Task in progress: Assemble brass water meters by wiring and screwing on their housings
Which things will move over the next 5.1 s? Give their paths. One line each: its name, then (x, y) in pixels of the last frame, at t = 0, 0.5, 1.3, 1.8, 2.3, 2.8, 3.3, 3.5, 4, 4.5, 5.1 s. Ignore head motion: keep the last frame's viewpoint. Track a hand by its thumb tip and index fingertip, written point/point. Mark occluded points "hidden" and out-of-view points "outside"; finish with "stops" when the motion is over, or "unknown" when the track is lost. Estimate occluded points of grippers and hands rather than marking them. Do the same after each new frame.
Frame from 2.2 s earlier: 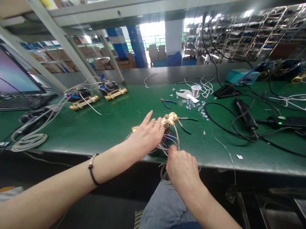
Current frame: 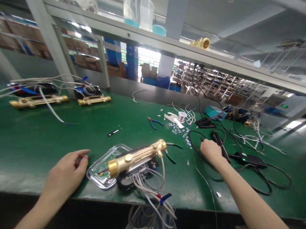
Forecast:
brass water meter with black housing, clear lid and cables: (136, 167) (143, 165) (166, 147) (165, 160) (155, 161) (152, 169) (152, 179) (153, 180) (152, 181) (160, 172) (165, 173)
short grey wire with blue tip: hidden hidden (145, 146) (148, 153) (147, 150) (149, 151) (149, 154) (148, 153) (148, 156) (169, 153) (171, 149)
right hand: (200, 146)/(205, 147) (152, 154)/(150, 145) (163, 154)/(163, 156) (159, 174)/(156, 179) (167, 164)/(165, 162) (162, 163)/(163, 159) (179, 153)/(170, 159) (178, 147)/(176, 149) (155, 154)/(157, 157) (170, 152)/(163, 159) (173, 145)/(167, 158)

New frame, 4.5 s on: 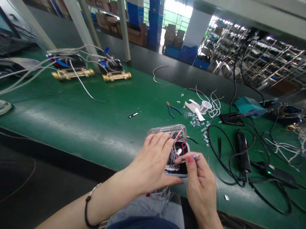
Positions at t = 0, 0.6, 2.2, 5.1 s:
brass water meter with black housing, clear lid and cables: (171, 156) (175, 158) (177, 157) (180, 162)
short grey wire with blue tip: (187, 158) (191, 156) (193, 170) hidden
left hand: (180, 182)/(176, 143) (186, 178)/(180, 143) (185, 169)/(177, 141) (171, 168)/(180, 150)
right hand: (189, 158)/(180, 161) (194, 153)/(185, 163) (198, 173)/(190, 190) unknown

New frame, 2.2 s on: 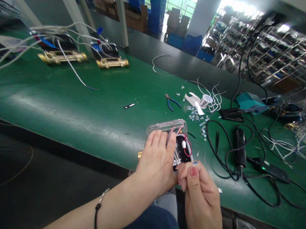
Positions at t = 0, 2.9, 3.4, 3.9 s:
brass water meter with black housing, clear lid and cables: (173, 151) (175, 156) (176, 158) (181, 156)
short grey wire with blue tip: (188, 165) hidden hidden (196, 176)
left hand: (180, 163)/(174, 134) (165, 162)/(177, 144) (172, 166)/(181, 145) (180, 168)/(184, 144)

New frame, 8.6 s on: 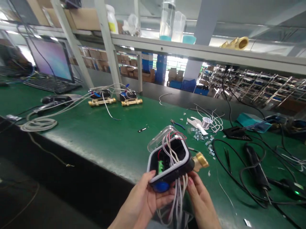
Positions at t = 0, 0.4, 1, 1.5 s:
brass water meter with black housing, clear lid and cables: (170, 162) (191, 170) (177, 164) (158, 164)
left hand: (159, 172)/(170, 175) (145, 162)/(146, 185) (157, 152)/(151, 161) (150, 144)/(151, 143)
right hand: (189, 179)/(184, 171) (202, 177)/(198, 170) (189, 163)/(193, 168) (168, 162)/(164, 160)

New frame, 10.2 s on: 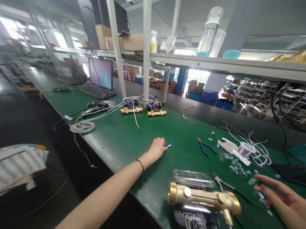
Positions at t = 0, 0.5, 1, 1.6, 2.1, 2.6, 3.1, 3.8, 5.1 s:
small black strip with white label: (167, 146) (158, 148) (171, 228) outside outside outside (193, 216) (194, 209) (194, 207)
left hand: (168, 146)/(166, 144) (161, 153)/(159, 150) (163, 226)/(163, 228) (188, 220)/(192, 220) (190, 224)/(193, 226) outside outside/(191, 226) outside/(193, 221) outside/(193, 224)

